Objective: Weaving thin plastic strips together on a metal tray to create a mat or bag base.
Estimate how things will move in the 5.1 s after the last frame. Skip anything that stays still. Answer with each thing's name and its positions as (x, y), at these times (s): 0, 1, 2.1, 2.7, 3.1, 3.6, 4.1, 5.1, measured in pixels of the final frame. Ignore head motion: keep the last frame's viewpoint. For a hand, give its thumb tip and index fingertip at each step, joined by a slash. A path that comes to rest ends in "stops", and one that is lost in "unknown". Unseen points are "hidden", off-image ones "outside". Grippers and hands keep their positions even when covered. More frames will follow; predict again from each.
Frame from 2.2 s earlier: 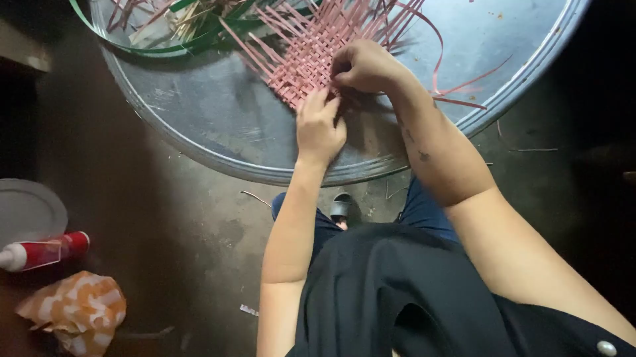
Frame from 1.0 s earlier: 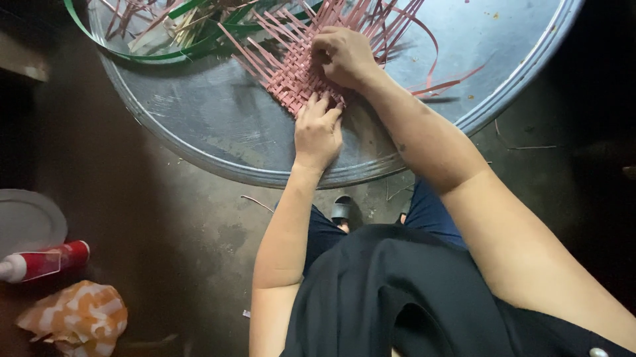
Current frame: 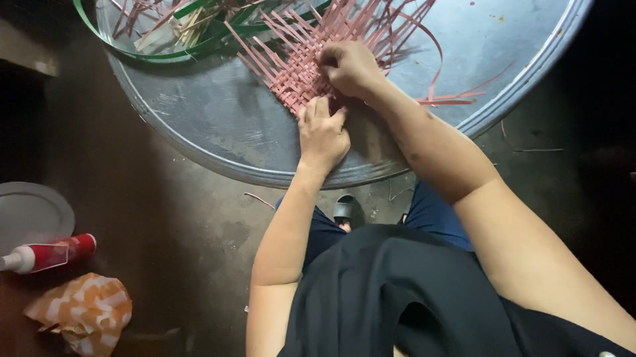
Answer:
pink woven plastic strip mat: (312, 69) (296, 74) (280, 55) (281, 54) (283, 55) stops
left hand: (340, 127)/(346, 111) (298, 95)/(305, 82) (287, 91)/(274, 73) (287, 90)/(275, 72) (291, 88)/(281, 74) (292, 90)/(280, 76) (287, 90)/(275, 74) (285, 90)/(278, 76)
right hand: (322, 67)/(320, 66) (312, 57)/(315, 58) (306, 69)/(317, 76) (312, 52)/(311, 68) (309, 66)/(325, 76) (320, 78)/(326, 85) (320, 80)/(329, 85) (320, 79)/(336, 83)

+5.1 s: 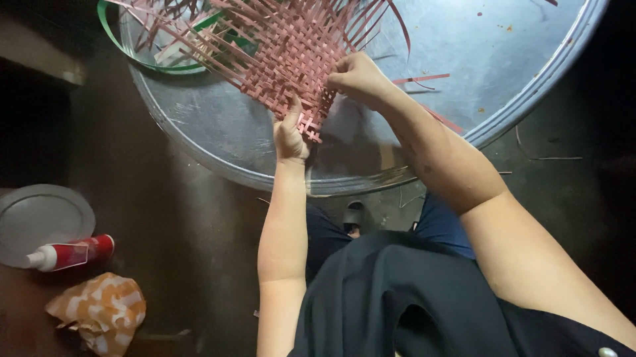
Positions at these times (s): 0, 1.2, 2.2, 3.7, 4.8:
left hand: (295, 96)/(289, 83) (296, 98)/(295, 86) (302, 102)/(298, 81) (297, 101)/(297, 91) (301, 105)/(303, 94)
right hand: (329, 85)/(345, 89) (317, 79)/(332, 88) (315, 78)/(337, 87) (318, 77)/(327, 87) (313, 80)/(330, 88)

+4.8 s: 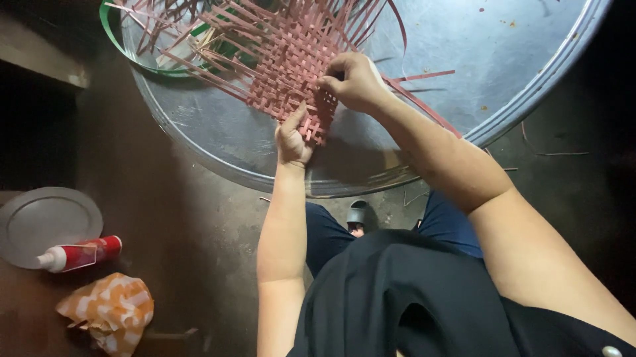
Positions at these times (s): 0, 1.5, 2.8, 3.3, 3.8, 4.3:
pink woven plastic strip mat: (298, 69) (313, 77) (310, 72) stops
left hand: (303, 105)/(304, 94) (312, 110)/(318, 103) (314, 105)/(313, 86) (314, 104)/(311, 86) (310, 106)/(307, 89) (314, 107)/(312, 87)
right hand: (315, 80)/(332, 88) (324, 78)/(323, 74) (323, 68)/(324, 64) (323, 71)/(318, 69) (329, 51)/(322, 54) (317, 74)/(312, 73)

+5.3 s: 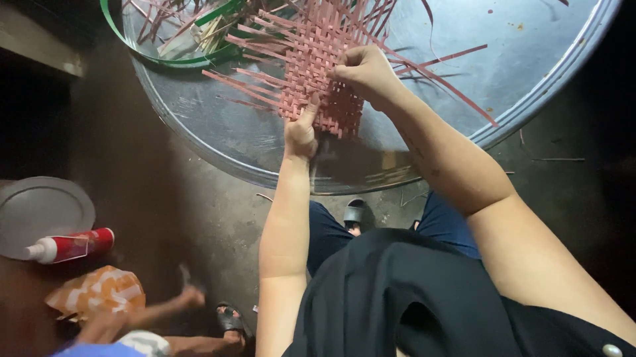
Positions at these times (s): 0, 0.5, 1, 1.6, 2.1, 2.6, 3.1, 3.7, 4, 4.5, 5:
left hand: (316, 98)/(311, 126) (320, 99)/(307, 80) (324, 102)/(311, 80) (327, 107)/(327, 92) (314, 102)/(319, 94) (311, 99)/(319, 92) (301, 95)/(307, 92) (305, 98)/(310, 91) (303, 99)/(307, 91) (301, 102)/(308, 90) (290, 108)/(293, 92)
right hand: (328, 72)/(345, 81) (334, 82)/(343, 89) (342, 80)/(353, 84) (341, 79)/(350, 86) (325, 79)/(333, 82) (323, 77)/(327, 80) (326, 77)/(329, 79) (325, 77)/(332, 80) (324, 77)/(331, 80) (322, 80)/(330, 81) (315, 88)/(327, 86)

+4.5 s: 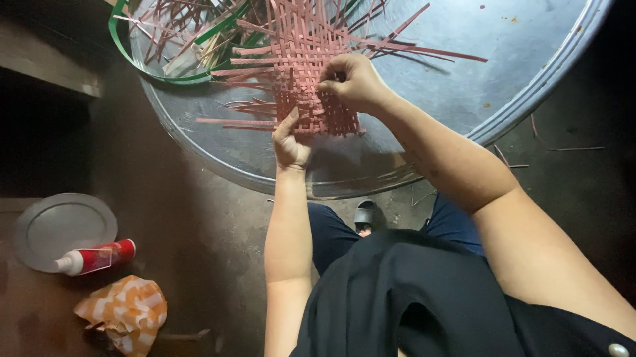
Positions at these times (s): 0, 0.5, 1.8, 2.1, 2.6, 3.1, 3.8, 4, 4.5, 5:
pink woven plastic strip mat: (313, 81) (309, 84) (315, 88) (321, 90) (322, 90) (320, 87) (323, 89) stops
left hand: (297, 110)/(303, 98) (286, 116)/(289, 101) (291, 111)/(300, 99) (298, 106)/(300, 96) (301, 107)/(306, 99) (298, 108)/(304, 103) (302, 113)/(306, 109) (308, 122)/(304, 109) (305, 112)/(304, 101) (308, 113)/(308, 99)
right hand: (316, 87)/(324, 87) (308, 95)/(320, 93) (322, 95)/(327, 92) (331, 94)/(336, 92) (327, 87)/(337, 93) (320, 79)/(326, 87) (323, 85)/(339, 96) (328, 85)/(352, 88) (336, 91)/(342, 98) (332, 92)/(332, 96)

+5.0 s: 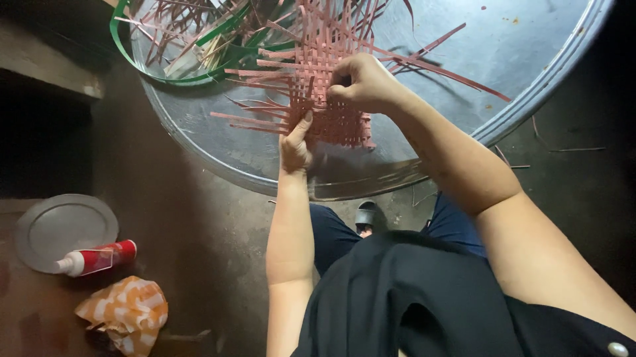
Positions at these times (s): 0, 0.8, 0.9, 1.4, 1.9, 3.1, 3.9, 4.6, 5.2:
left hand: (309, 113)/(309, 99) (301, 109)/(301, 96) stops
right hand: (334, 93)/(334, 96) (325, 87)/(341, 94) (323, 86)/(344, 92) (321, 86)/(339, 93) (324, 88)/(341, 92) (319, 86)/(326, 88) (320, 89)/(332, 89) (322, 89)/(319, 86) (324, 88)/(329, 88)

